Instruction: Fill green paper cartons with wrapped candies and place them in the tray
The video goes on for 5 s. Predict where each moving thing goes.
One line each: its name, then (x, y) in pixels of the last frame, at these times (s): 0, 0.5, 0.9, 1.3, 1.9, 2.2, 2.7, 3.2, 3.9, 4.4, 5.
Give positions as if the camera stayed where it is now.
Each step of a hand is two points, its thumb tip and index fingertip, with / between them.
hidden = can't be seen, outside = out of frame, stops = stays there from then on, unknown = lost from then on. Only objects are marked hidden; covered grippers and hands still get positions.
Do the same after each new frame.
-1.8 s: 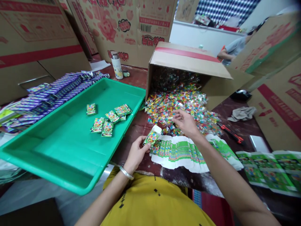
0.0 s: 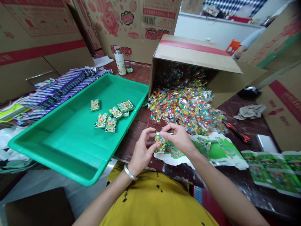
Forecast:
green paper carton: (161, 143) (159, 145) (121, 109) stops
green paper carton: hidden hidden (158, 143) (159, 142) (160, 145) (162, 149) (159, 139) (162, 146) (161, 149) (155, 141) (155, 135)
left hand: (160, 143)/(155, 131) (158, 143)/(157, 133) (151, 134)/(145, 123) (159, 150)/(155, 135) (161, 148)/(167, 139) (165, 151)/(168, 146) (159, 142)/(151, 130) (161, 145)/(158, 136) (159, 147)/(159, 134) (151, 136)/(144, 134) (155, 141)/(154, 136)
right hand: (159, 133)/(162, 133) (164, 132)/(161, 135) (169, 131)/(169, 131) (163, 131)/(163, 131) (166, 143)/(163, 133) (167, 146)/(171, 142) (165, 138)/(167, 132) (167, 137)/(167, 136) (162, 136)/(165, 141) (169, 128)/(165, 124) (166, 127)/(162, 129)

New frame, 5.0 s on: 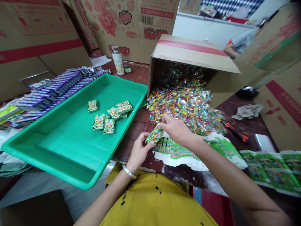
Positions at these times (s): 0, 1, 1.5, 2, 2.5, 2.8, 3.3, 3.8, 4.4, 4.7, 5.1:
green paper carton: (155, 136) (159, 141) (161, 143) (160, 144) (136, 120) (102, 109) stops
green paper carton: hidden hidden hidden hidden (158, 143) (158, 143) (158, 145) (162, 149) (161, 150) (161, 145) (163, 145)
left hand: (155, 142)/(153, 137) (160, 146)/(157, 133) (161, 146)/(155, 130) (160, 145)/(158, 131) (137, 125)/(140, 120) (157, 149)/(149, 130) (157, 150)/(152, 136) (160, 153)/(167, 144) (166, 152)/(168, 148) (161, 144)/(159, 139) (161, 147)/(159, 137)
right hand: (165, 128)/(161, 130) (163, 136)/(161, 133) (161, 134)/(163, 133) (164, 139)/(163, 135) (164, 141)/(168, 117) (163, 135)/(163, 133) (160, 136)/(160, 134) (168, 137)/(165, 130) (168, 150)/(169, 144) (164, 141)/(164, 137) (164, 140)/(163, 137)

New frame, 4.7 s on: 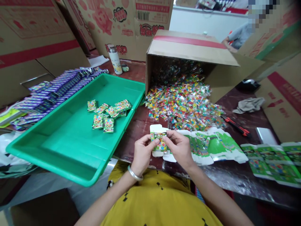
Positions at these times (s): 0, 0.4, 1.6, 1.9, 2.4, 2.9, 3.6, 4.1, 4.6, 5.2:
green paper carton: (159, 141) (160, 141) (158, 142) (159, 148) (145, 133) (152, 134) (157, 137) (157, 141) (158, 140) (159, 145)
wrapped candy: hidden hidden hidden hidden (157, 113) (156, 123) hidden hidden hidden hidden
left hand: (159, 141)/(157, 136) (159, 144)/(157, 134) (157, 140)/(154, 133) (156, 145)/(150, 139) (146, 137)/(146, 135) (151, 140)/(151, 136) (156, 142)/(153, 128) (158, 142)/(151, 132) (157, 144)/(153, 128) (159, 146)/(158, 132)
right hand: (162, 138)/(162, 134) (162, 137)/(161, 134) (157, 156)/(155, 131) (161, 142)/(157, 125) (160, 115)/(159, 117) (158, 122)/(158, 124) (159, 132)/(155, 132) (158, 132)/(159, 129) (156, 130)/(159, 132) (161, 134)/(162, 136)

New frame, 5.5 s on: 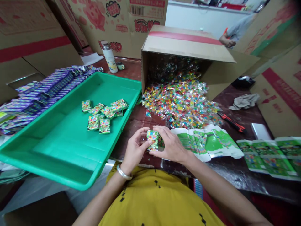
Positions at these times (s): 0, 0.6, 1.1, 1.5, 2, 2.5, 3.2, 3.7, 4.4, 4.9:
green paper carton: (152, 140) (104, 112) stops
green paper carton: hidden (157, 139) (158, 141) (156, 145) (155, 140) (157, 144) (158, 145) (154, 146) (154, 135) (156, 135)
left hand: (154, 141)/(151, 131) (157, 147)/(151, 128) (157, 143)/(155, 143) (157, 147)/(162, 138) (157, 140)/(158, 135) (156, 143)/(155, 134) (157, 145)/(152, 132) (154, 141)/(149, 136) (154, 138)/(155, 135) (156, 139)/(154, 132)
right hand: (152, 154)/(152, 129) (159, 131)/(160, 130) (163, 128)/(163, 130) (161, 144)/(158, 135) (160, 141)/(161, 135) (161, 136)/(159, 134) (158, 133)/(161, 135) (156, 157)/(152, 132) (178, 110)/(175, 110) (156, 126)/(155, 126)

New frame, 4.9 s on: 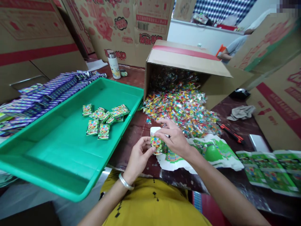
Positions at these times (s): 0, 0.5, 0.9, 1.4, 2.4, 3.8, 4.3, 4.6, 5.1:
green paper carton: (157, 143) (159, 150) (159, 151) (159, 152) (96, 116) stops
green paper carton: hidden hidden hidden hidden (158, 146) (160, 154) (158, 152) (158, 156) (158, 156)
left hand: (157, 148)/(154, 140) (159, 151)/(154, 140) (158, 151)/(152, 140) (158, 153)/(158, 141) (156, 154)/(154, 141) (160, 156)/(164, 151) (158, 153)/(156, 142) (158, 152)/(153, 143) (158, 153)/(155, 140)
right hand: (157, 134)/(156, 133) (160, 141)/(161, 138) (158, 143)/(159, 140) (161, 143)/(161, 146) (163, 135)/(165, 134) (166, 151)/(168, 145) (162, 146)/(161, 142) (161, 144)/(163, 141) (159, 143)/(161, 146)

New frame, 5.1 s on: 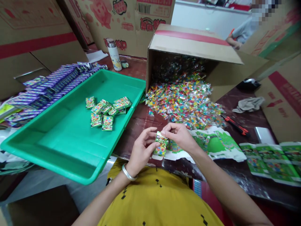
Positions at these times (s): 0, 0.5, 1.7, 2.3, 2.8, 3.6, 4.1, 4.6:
green paper carton: (160, 146) (158, 142) (159, 134) (158, 137) (159, 139) (162, 142) (156, 138) (105, 111)
wrapped candy: hidden (180, 117) (160, 123) hidden hidden hidden hidden hidden
left hand: (160, 143)/(158, 131) (153, 135)/(147, 133) (158, 139)/(158, 135) (158, 140)/(155, 129) (159, 141)/(154, 130) (161, 143)/(159, 128) (153, 134)/(150, 126) (165, 150)/(159, 131)
right hand: (161, 133)/(164, 136) (180, 119)/(180, 116) (161, 120)/(162, 123) (160, 133)/(159, 130) (158, 131)/(161, 130) (163, 129)/(165, 132) (168, 132)/(164, 126) (166, 135)/(167, 132)

